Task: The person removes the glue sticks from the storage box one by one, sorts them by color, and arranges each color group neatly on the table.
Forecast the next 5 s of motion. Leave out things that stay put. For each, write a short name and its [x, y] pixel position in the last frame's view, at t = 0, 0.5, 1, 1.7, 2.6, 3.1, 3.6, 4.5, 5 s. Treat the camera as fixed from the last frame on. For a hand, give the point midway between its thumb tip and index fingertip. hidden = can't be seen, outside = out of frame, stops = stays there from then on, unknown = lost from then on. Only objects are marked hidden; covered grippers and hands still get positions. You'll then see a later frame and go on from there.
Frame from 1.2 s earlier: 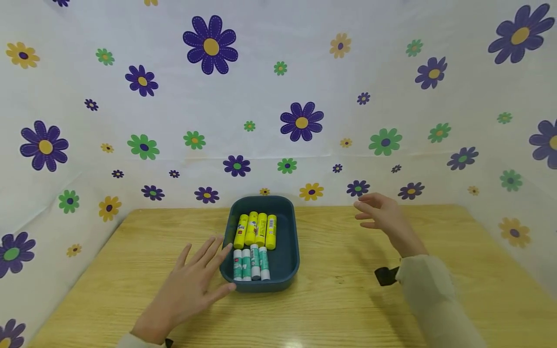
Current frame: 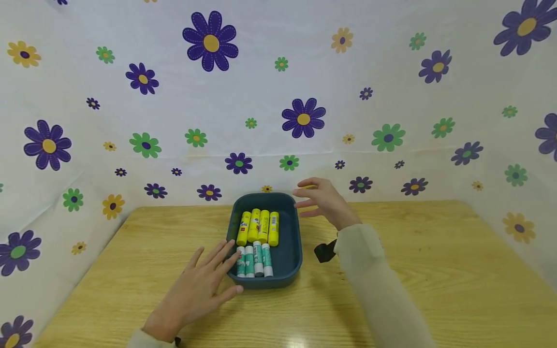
yellow glue stick: [274, 228] [274, 228] [274, 228] [274, 228] [271, 230] [270, 224] [273, 207] [302, 208] [318, 224]
right hand: [297, 188] [285, 197] [278, 205] [276, 212] [273, 218] [272, 215] [275, 199] [303, 200] [318, 215]

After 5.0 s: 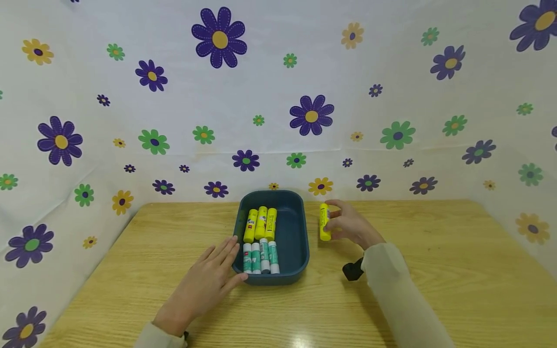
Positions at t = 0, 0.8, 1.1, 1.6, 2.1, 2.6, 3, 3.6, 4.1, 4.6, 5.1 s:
yellow glue stick: [325, 222] [341, 225] stops
right hand: [325, 213] [338, 218] [338, 221] [338, 218] [341, 205] [329, 193] [314, 188] [292, 190] [278, 198] [274, 209] [273, 214]

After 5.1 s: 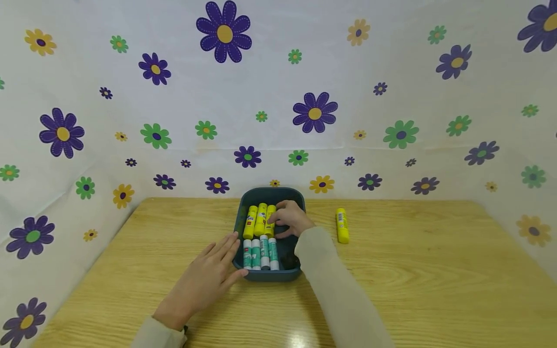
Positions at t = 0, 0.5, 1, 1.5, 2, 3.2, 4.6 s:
yellow glue stick: [271, 221] [270, 221] [269, 222] [268, 225] [274, 208] [306, 201] [348, 207]
right hand: [274, 212] [271, 215] [269, 217] [267, 220] [274, 201] [305, 192] [346, 199]

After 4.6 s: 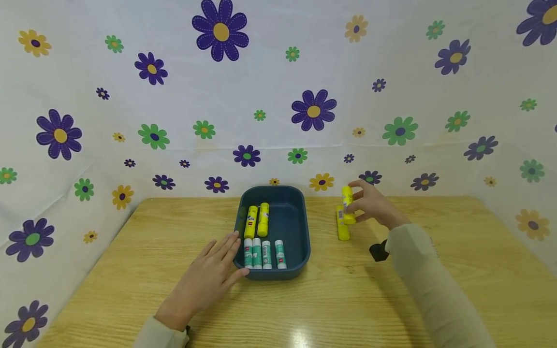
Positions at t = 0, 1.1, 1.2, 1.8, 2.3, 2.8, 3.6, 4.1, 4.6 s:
yellow glue stick: [348, 205] [359, 220] [358, 219] stops
right hand: [345, 196] [354, 214] [354, 214] [351, 215] [353, 209] [344, 192] [293, 191] [277, 196] [267, 205]

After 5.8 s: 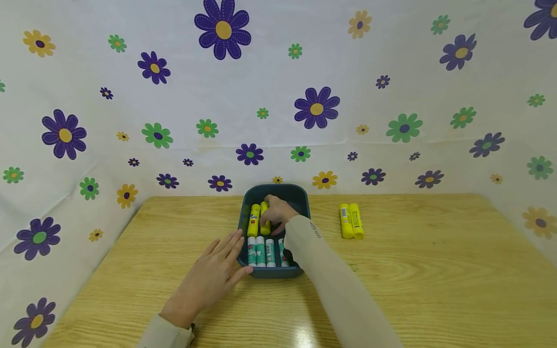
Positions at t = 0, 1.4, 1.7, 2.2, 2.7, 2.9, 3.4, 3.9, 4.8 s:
yellow glue stick: [265, 218] [289, 194] [301, 193] [327, 193] [354, 195] [364, 196] [376, 208] [374, 219] [370, 221]
right hand: [264, 210] [290, 185] [301, 184] [326, 185] [353, 187] [363, 188] [373, 199] [370, 211] [365, 215]

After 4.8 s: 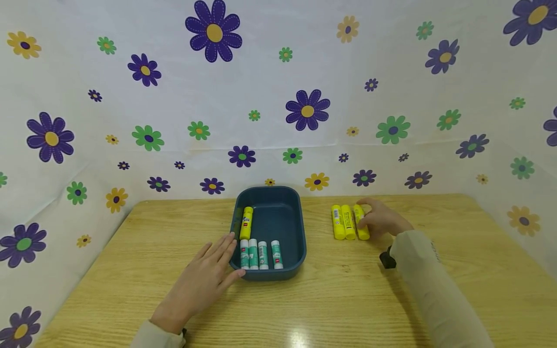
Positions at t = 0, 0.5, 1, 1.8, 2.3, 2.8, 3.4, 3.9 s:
right hand: [357, 215] [359, 210] [351, 188] [301, 184] [281, 192] [268, 202] [256, 210] [250, 213]

